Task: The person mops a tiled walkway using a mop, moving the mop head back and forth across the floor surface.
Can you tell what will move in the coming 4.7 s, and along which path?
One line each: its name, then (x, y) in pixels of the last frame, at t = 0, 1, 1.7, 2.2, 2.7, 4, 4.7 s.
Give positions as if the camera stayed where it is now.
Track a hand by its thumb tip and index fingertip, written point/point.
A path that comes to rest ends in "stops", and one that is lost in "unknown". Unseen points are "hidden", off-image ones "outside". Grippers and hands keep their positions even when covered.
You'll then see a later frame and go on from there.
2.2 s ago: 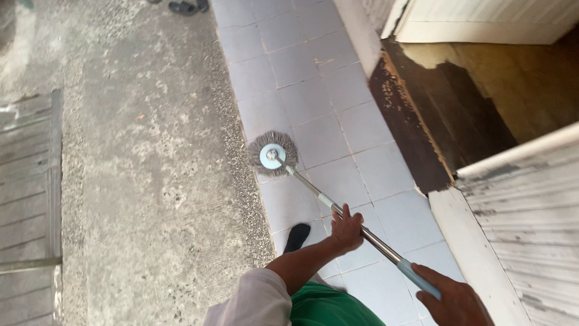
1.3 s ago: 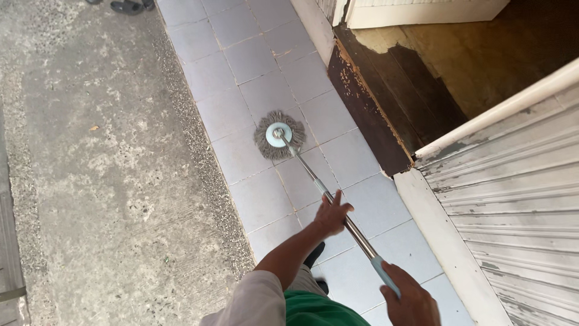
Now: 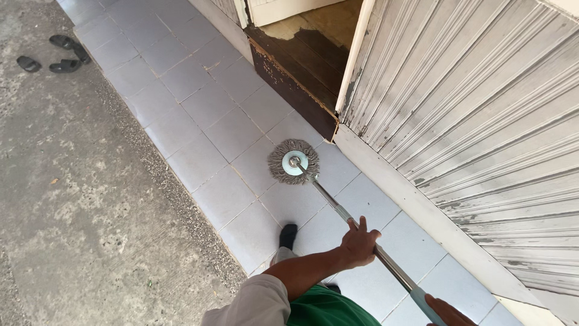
spin mop with metal handle and round gray head: (341, 211) (285, 124) (338, 175) (378, 207) (366, 202) (414, 242) (348, 189)
left hand: (372, 256)/(375, 232) (309, 160)/(307, 142) (355, 208)/(353, 184) (413, 258)/(405, 238) (402, 248)/(395, 238) (454, 299)/(456, 280) (370, 221)/(373, 215)
right hand: (426, 316)/(426, 289) (328, 179)/(331, 164) (392, 247)/(394, 227) outside/(468, 303) (455, 310)/(458, 283) outside (426, 281)/(427, 259)

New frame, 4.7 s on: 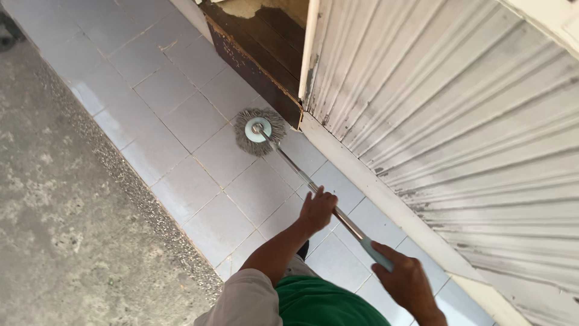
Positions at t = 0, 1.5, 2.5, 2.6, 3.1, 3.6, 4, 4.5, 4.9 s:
spin mop with metal handle and round gray head: (304, 177) (396, 237) (303, 186) (308, 192) (369, 240) (330, 224) (278, 192) (309, 216) (366, 261)
left hand: (330, 208)/(333, 202) (446, 287)/(439, 272) (338, 222)/(338, 205) (345, 225)/(344, 211) (438, 284)/(437, 275) (384, 254)/(388, 250) (317, 220)/(322, 212) (356, 240)/(352, 236) (432, 291)/(430, 286)
right hand: (375, 268)/(377, 245) outside/(510, 316) (378, 263)/(373, 238) (390, 272)/(385, 246) (499, 320)/(497, 295) (434, 307)/(432, 284) (352, 266)/(349, 242) (405, 292)/(399, 265) outside/(495, 317)

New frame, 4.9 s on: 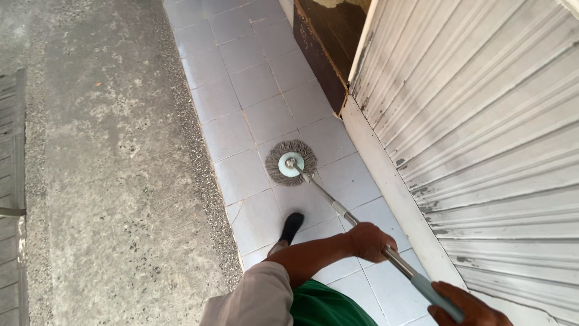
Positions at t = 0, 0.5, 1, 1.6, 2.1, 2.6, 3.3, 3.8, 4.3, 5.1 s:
spin mop with metal handle and round gray head: (339, 207) (325, 199) (279, 145) (277, 166) (283, 207) (242, 160) (235, 138) (258, 174) (263, 151) (275, 252)
left hand: (390, 257)/(391, 254) (364, 246)/(371, 244) (312, 183)/(317, 182) (310, 205)/(314, 199) (333, 273)/(339, 258) (292, 217)/(292, 195) (254, 201)/(252, 195) (269, 222)/(271, 218) (279, 188)/(283, 188) outside/(288, 322)
right hand: (428, 303)/(437, 286) (391, 275)/(407, 261) (315, 212)/(326, 193) (319, 242)/(327, 221) (332, 278)/(339, 260) (269, 203)/(274, 182) (260, 182)/(246, 158) (260, 216)/(265, 210) (266, 181)/(267, 179) (283, 301)/(285, 295)

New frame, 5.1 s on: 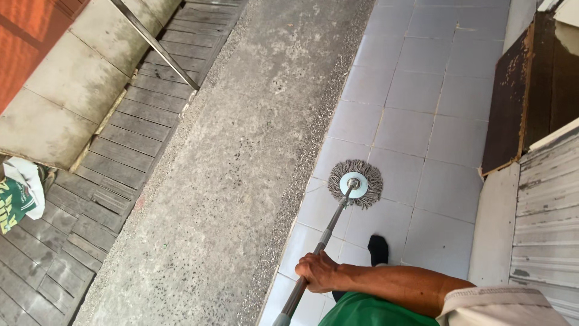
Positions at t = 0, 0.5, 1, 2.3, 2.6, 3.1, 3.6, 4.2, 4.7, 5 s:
spin mop with metal handle and round gray head: (326, 236) (340, 195) (362, 131) (344, 120) (351, 105) (340, 149) (311, 213) (337, 135) (354, 109) (349, 128)
left hand: (289, 309)/(295, 298) (320, 265)/(321, 257) (357, 176)/(356, 178) (332, 165)/(332, 166) (347, 139)/(348, 142) (323, 205)/(323, 201) (292, 279)/(291, 271) (316, 184)/(317, 181) (344, 157)/(344, 157) (334, 181)/(335, 179)
right hand: (303, 279)/(308, 276) (321, 234)/(329, 232) (348, 170)/(349, 166) (328, 156)/(336, 155) (340, 145)/(344, 142) (324, 188)/(332, 186) (287, 263)/(299, 258) (321, 171)/(329, 170) (343, 151)/(346, 147) (337, 163)/(339, 162)

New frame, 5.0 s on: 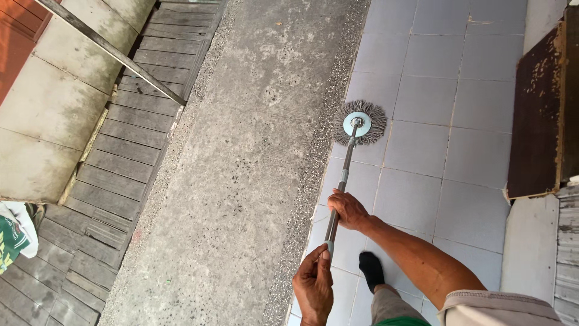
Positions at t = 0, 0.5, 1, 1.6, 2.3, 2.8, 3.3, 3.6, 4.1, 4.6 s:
spin mop with metal handle and round gray head: (345, 176) (309, 275) outside (331, 256) (311, 317) (339, 259) (367, 209) (356, 244) outside (351, 294)
left hand: (328, 253)/(329, 246) outside outside outside/(293, 325) outside outside (341, 298)/(343, 290) outside/(312, 323) outside outside
right hand: (333, 208)/(335, 209) (296, 302)/(296, 303) outside (311, 280)/(320, 279) outside (307, 293)/(325, 292) (351, 240)/(350, 241) (321, 276)/(333, 275) outside (316, 306)/(333, 308)

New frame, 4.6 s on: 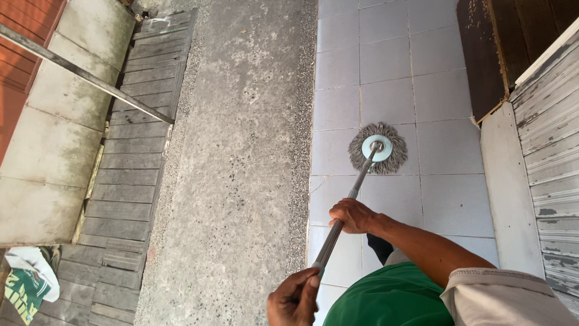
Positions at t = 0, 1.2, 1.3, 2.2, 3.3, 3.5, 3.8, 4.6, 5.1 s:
spin mop with metal handle and round gray head: (353, 194) (341, 230) (342, 226) (381, 131) (366, 242) (380, 206) (399, 145) (412, 174) (416, 294)
left hand: (315, 279)/(317, 272) (271, 310)/(273, 298) (278, 311)/(280, 299) (359, 193)/(359, 190) outside (337, 303)/(337, 295) (373, 222)/(372, 217) (376, 261)/(376, 253) outside
right hand: (329, 226)/(344, 223) (306, 267)/(321, 263) (309, 260)/(322, 258) (371, 170)/(368, 164) (331, 268)/(346, 268) (346, 235)/(361, 237) (369, 185)/(380, 184) (372, 203)/(383, 204) (369, 297)/(383, 299)

